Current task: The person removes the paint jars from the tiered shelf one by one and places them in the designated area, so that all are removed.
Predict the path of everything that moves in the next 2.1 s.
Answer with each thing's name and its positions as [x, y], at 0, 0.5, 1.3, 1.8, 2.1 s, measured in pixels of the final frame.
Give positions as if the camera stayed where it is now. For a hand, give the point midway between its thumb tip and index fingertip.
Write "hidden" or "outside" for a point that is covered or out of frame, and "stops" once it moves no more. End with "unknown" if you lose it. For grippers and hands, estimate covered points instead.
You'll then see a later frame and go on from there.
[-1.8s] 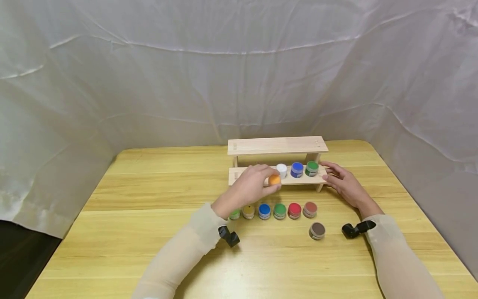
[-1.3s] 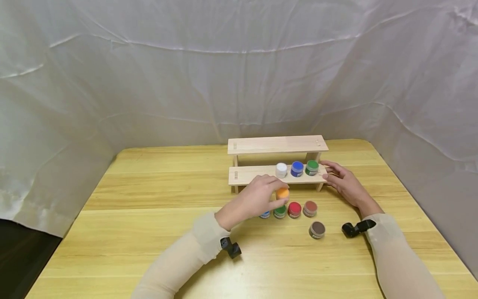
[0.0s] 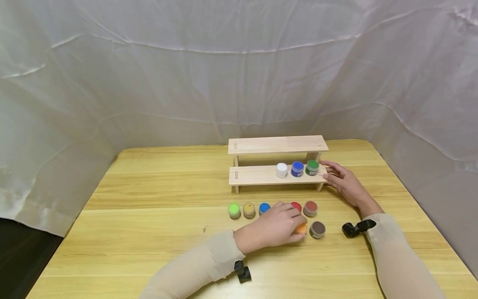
left hand: [306, 229] [304, 215] [289, 172] [287, 168] [287, 168]

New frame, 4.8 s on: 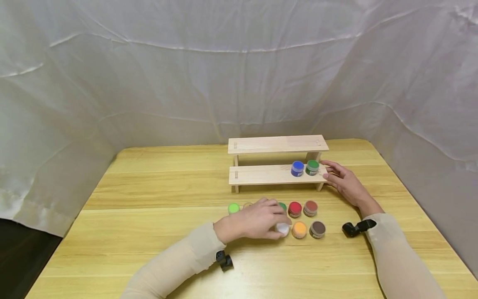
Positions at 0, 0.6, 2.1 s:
left hand: [289, 229] [295, 199] [303, 165]

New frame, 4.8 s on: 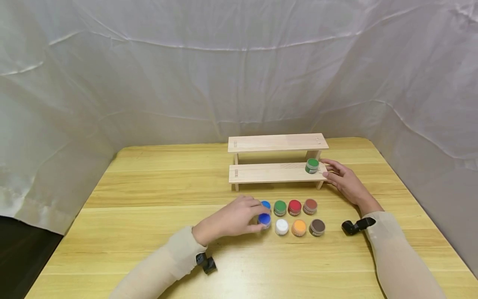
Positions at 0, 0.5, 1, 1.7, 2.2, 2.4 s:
left hand: [270, 221] [270, 225] [279, 206] [298, 177] [311, 168] [313, 167]

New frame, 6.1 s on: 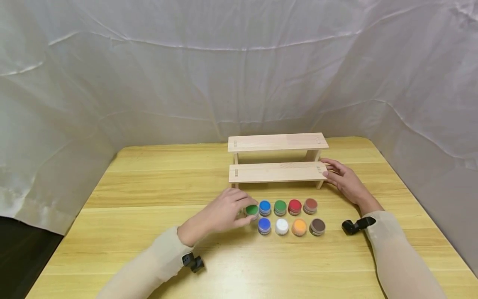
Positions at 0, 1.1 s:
dark green paint jar: [252, 212] [247, 226]
left hand: [258, 210] [254, 223]

